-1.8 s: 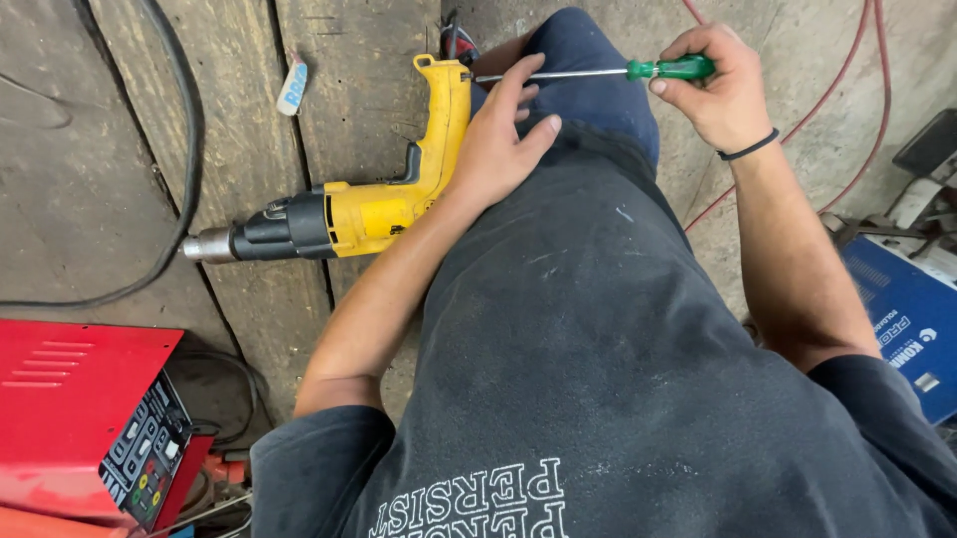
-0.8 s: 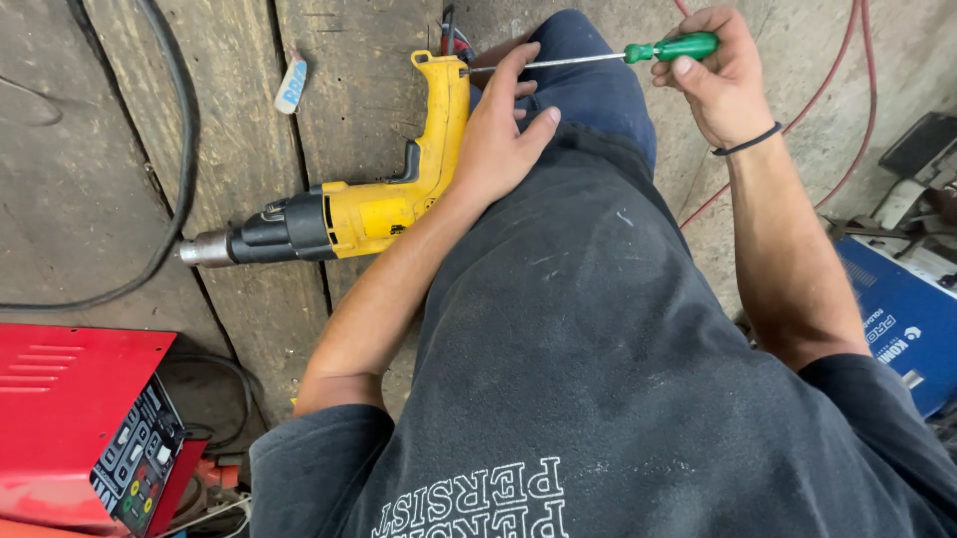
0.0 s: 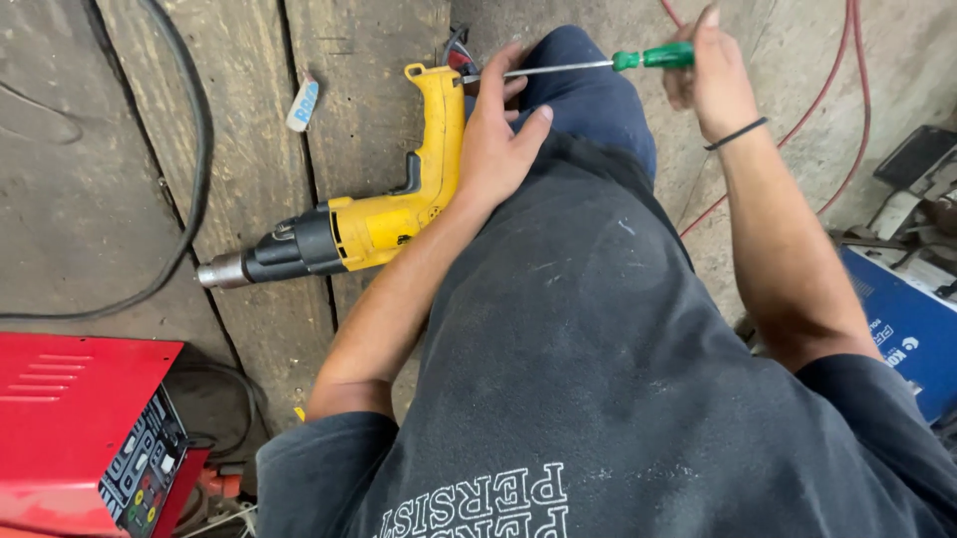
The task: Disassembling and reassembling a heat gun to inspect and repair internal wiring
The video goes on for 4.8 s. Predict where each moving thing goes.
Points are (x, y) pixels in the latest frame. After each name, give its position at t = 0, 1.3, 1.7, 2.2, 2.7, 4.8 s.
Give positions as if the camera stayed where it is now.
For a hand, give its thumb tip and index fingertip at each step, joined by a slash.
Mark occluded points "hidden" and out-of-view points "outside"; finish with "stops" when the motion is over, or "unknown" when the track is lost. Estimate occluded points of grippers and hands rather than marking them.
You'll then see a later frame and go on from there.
green-handled screwdriver: (618, 61) (615, 54) (615, 51) (611, 42) (599, 32) (606, 25)
left hand: (545, 112)/(516, 45) (538, 110)/(506, 40) (538, 108)/(505, 37) (536, 104)/(500, 35) (529, 106)/(491, 37) (468, 104)/(437, 106)
right hand: (707, 12)/(671, 52) (689, 6)/(662, 67) (684, 19)/(658, 56) (669, 25)/(667, 17) (651, 21)/(647, 11) (640, 28)/(599, 8)

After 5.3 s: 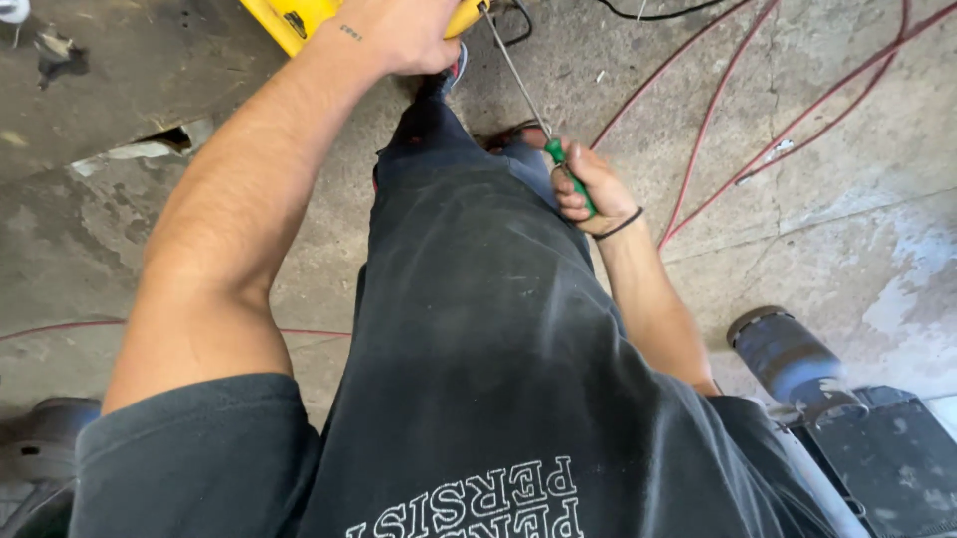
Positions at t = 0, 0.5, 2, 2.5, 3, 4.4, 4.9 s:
yellow and black heat gun: (307, 15) (320, 19) (322, 8) (322, 2) (318, 3) (311, 13) hidden
green-handled screwdriver: (552, 143) (556, 142) (559, 134) (568, 124) (566, 121) (572, 93) (576, 88)
left hand: (455, 54)/(447, 21) (492, 73)/(537, 29) (496, 40)/(504, 29) (503, 31)/(526, 17) (510, 32)/(517, 15) (500, 11)/(491, 6) unknown
right hand: (570, 156)/(538, 142) (626, 125)/(584, 135) (584, 165)/(571, 174) (605, 151)/(576, 174) (596, 149)/(574, 168) (587, 125)/(589, 124) (598, 104)/(590, 114)

